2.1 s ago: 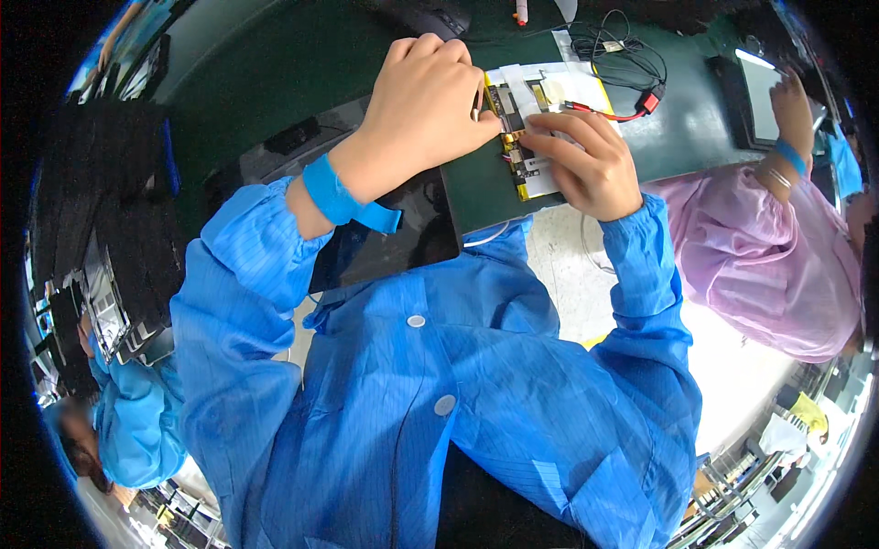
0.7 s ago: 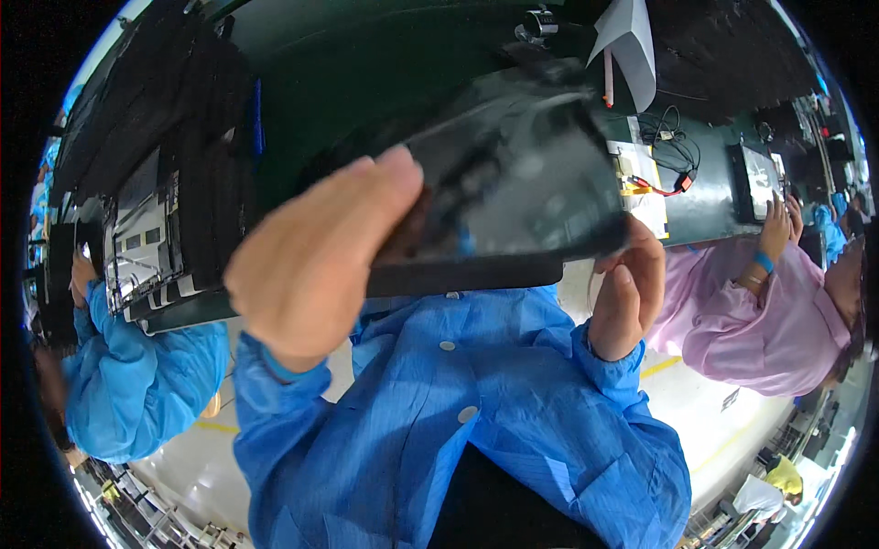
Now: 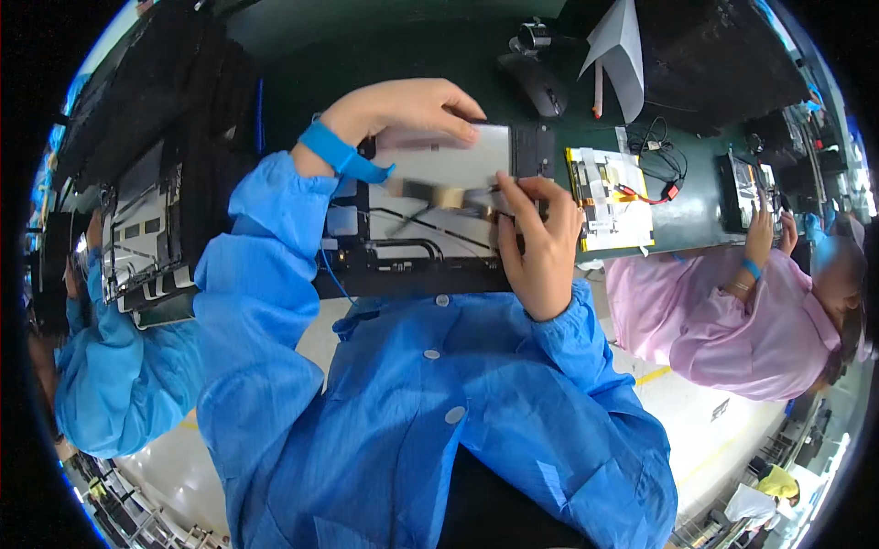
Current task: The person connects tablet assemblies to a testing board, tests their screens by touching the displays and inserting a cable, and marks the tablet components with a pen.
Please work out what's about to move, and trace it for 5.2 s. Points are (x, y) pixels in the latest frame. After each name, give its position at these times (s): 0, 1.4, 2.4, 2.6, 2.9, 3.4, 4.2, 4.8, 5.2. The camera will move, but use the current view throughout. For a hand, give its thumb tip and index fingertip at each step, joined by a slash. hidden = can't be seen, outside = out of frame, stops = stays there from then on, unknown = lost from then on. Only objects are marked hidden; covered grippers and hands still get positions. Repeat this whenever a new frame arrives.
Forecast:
tablet screen assembly: (439, 199) (436, 210) (436, 210) (436, 210) (435, 199) (384, 94) outside (326, 1) (326, 1)
blue marker pen: (260, 117) (551, 349) (591, 304) (602, 294) (580, 318) (540, 184) (531, 76) (638, 42) (654, 69)
blue pen cap: hidden (498, 355) (347, 304) (330, 297) (300, 285) hidden hidden (489, 29) (536, 41)
black foam pad: (419, 283) (419, 283) (419, 283) (419, 283) (431, 273) (410, 144) (375, 12) outside outside
left hand: (481, 141)/(482, 129) (479, 358)/(485, 339) (287, 204)/(300, 199) (291, 209)/(301, 201) (368, 292)/(318, 212) (352, 186)/(287, 131) (342, 32)/(304, 11) (482, 13)/(473, 19) (543, 25)/(538, 12)
right hand: (510, 224)/(508, 179) (558, 310)/(494, 293) (538, 263)/(547, 261) (562, 265)/(567, 261) (566, 280)/(565, 270) (507, 180)/(518, 123) (529, 57)/(536, 35) outside (649, 19)/(611, 10)

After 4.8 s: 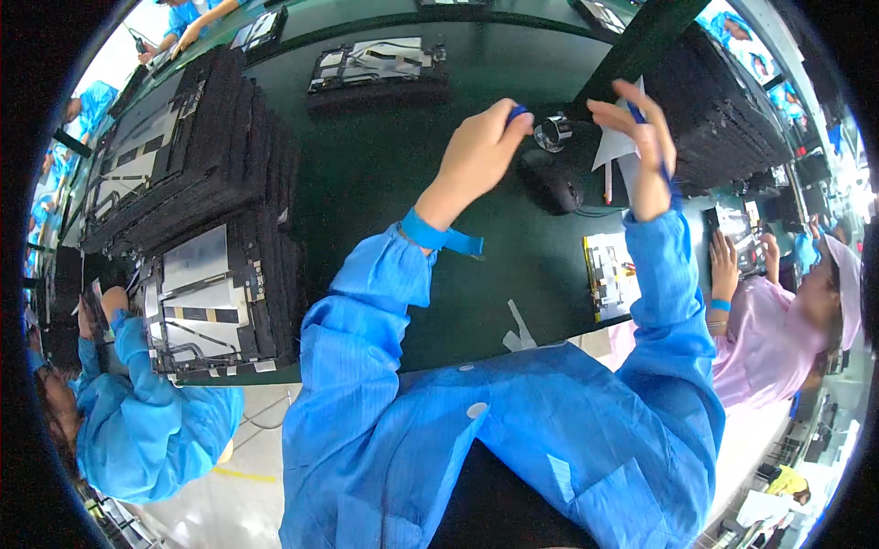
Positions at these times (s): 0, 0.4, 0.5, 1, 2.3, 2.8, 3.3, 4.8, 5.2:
tablet screen assembly: (206, 302) (206, 302) (206, 302) (206, 302) (205, 300) (466, 293) (475, 299) (474, 295) (520, 370)
blue marker pen: (654, 151) (667, 194) (665, 194) (682, 332) hidden (320, 179) stops
blue pen cap: (518, 114) (565, 143) (569, 147) hidden hidden (300, 212) stops
black foam pad: hidden hidden hidden hidden (297, 315) (487, 347) hidden (495, 355) (495, 355)
left hand: (527, 120)/(515, 121) (591, 164)/(586, 146) (596, 173)/(592, 152) (633, 312)/(628, 318) (148, 389)/(143, 357) (408, 382)/(352, 333) (477, 308)/(458, 294) (348, 265)/(382, 246) (498, 491)/(523, 486)
right hand: (631, 123)/(621, 89) (677, 179)/(648, 160) (673, 180)/(644, 164) (647, 300)/(587, 251) (275, 201)/(258, 188) (562, 236)/(565, 224) (509, 316)/(506, 262) (593, 359)/(573, 329) (636, 283)/(609, 280)

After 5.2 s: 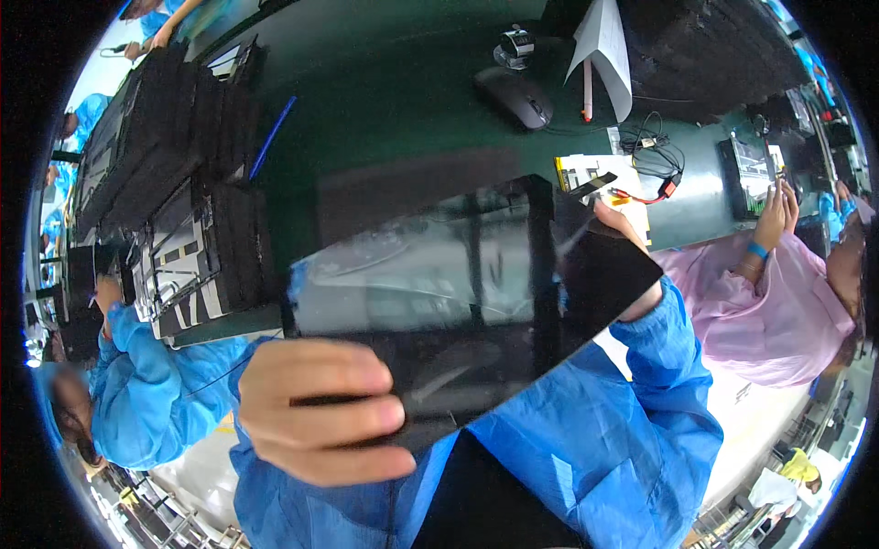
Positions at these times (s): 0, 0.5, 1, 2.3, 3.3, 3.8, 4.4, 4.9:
tablet screen assembly: (460, 309) (426, 228) stops
left hand: (376, 453)/(401, 453) (347, 305)/(343, 256) (523, 179)/(526, 142) (549, 197)/(538, 206) (554, 198)/(546, 200) (560, 186)/(553, 185) (583, 201)/(581, 193) (564, 211)/(565, 203)
right hand: (614, 203)/(576, 198) (531, 200)/(525, 170) (584, 181)/(581, 169) (600, 216)/(600, 198) (579, 223)/(578, 207) (621, 223)/(606, 203) (590, 204)/(591, 184) (601, 217)/(593, 203)

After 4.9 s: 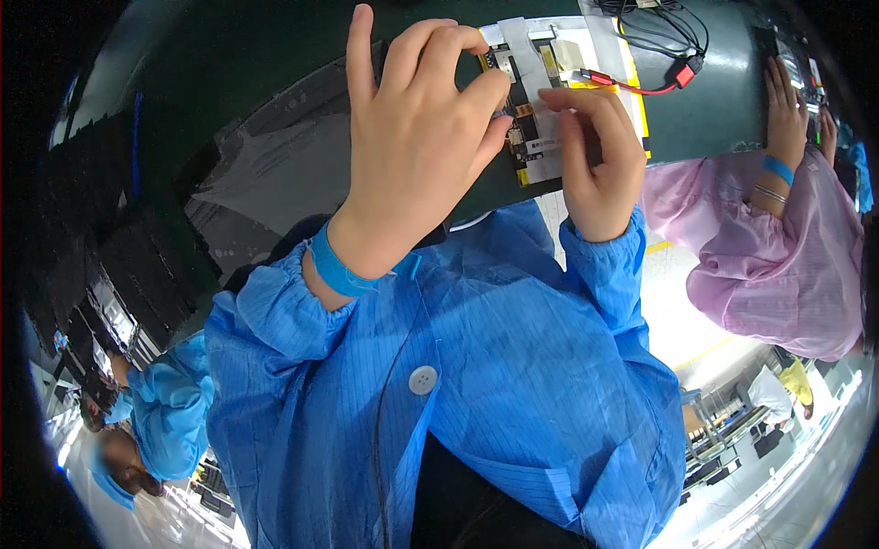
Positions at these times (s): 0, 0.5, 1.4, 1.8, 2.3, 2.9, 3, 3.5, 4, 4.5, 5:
left hand: (499, 117)/(494, 107) (504, 117)/(503, 107) (499, 129)/(502, 93) (450, 251)/(470, 206) (303, 247)/(272, 180) (217, 241)/(174, 205) (214, 244)/(172, 207) (387, 270)/(372, 212) (209, 270)/(188, 244) (200, 258)/(181, 234) (252, 266)/(203, 227)
right hand: (569, 117)/(552, 98) (571, 129)/(547, 108) (593, 120)/(578, 87) (602, 67)/(594, 34) (613, 61)/(591, 37) (620, 63)/(592, 30) (614, 59)/(587, 29) (596, 52)/(588, 31) (638, 64)/(619, 36) (383, 273)/(348, 234) (370, 275)/(337, 240)

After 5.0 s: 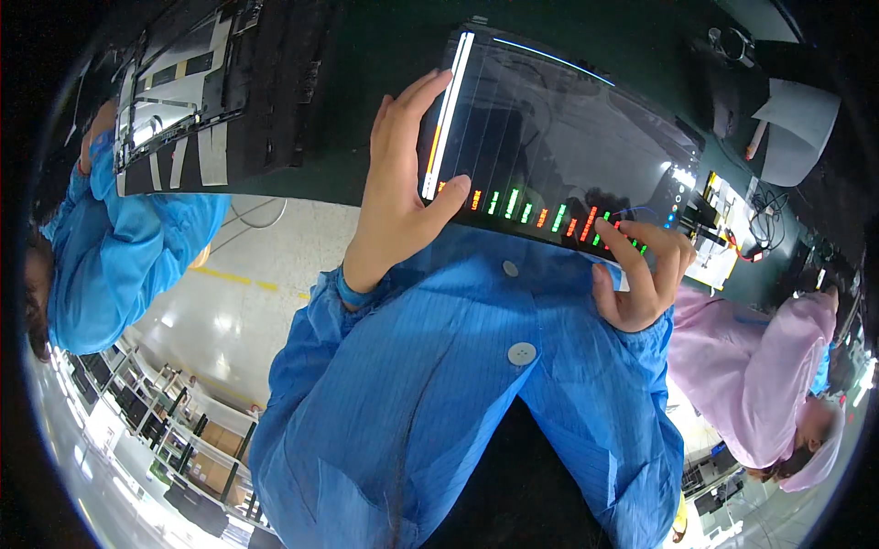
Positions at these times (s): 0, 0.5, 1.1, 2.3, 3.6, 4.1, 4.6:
clear protective film: hidden hidden hidden (598, 253) (597, 162) (623, 201) (625, 233)
left hand: (466, 172)/(444, 88) (443, 56)/(441, 8) (527, 180)/(526, 184) (431, 34)/(440, 4) (482, 138)/(492, 128) (455, 66)/(438, 26) (432, 81)/(455, 15)
right hand: (587, 264)/(604, 226) (626, 252)/(637, 219) (685, 225)/(722, 196) (619, 277)/(632, 270) (688, 328)/(725, 332) (655, 269)/(659, 266) (656, 275)/(657, 276)

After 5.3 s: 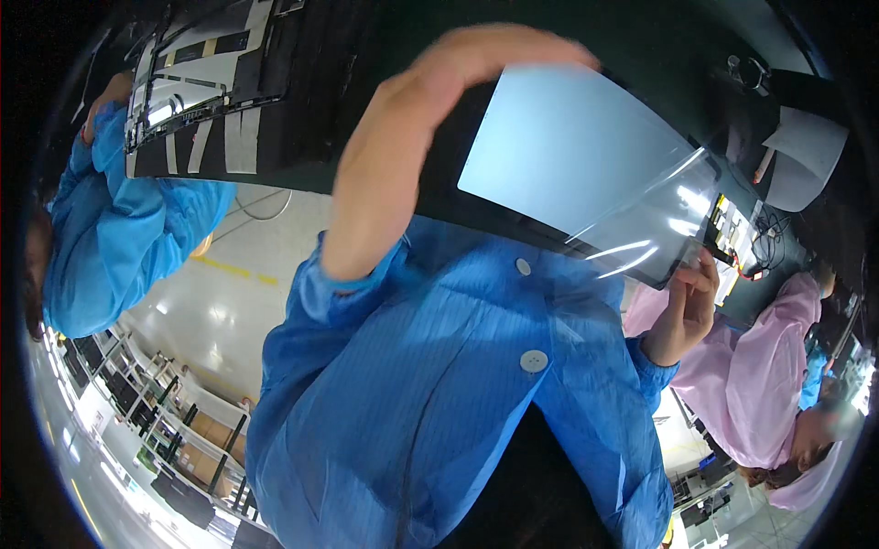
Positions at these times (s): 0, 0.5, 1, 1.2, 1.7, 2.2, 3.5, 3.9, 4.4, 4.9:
clear protective film: (632, 240) (635, 240) (633, 228) (628, 224) (594, 188) (620, 192) hidden hidden hidden hidden
white USB cable: hidden hidden hidden hidden hidden hidden (657, 320) (689, 297) (687, 296) (681, 300)
left hand: (452, 72)/(566, 76) (216, 431)/(215, 464) unknown
right hand: (679, 278)/(679, 276) (676, 279)/(677, 279) (675, 279)/(682, 274) (646, 277)/(666, 262) (723, 219)/(729, 204) (689, 211)/(683, 115) (707, 342)/(706, 325) (704, 269)/(708, 241) (698, 263)/(710, 255) (687, 263)/(694, 260)

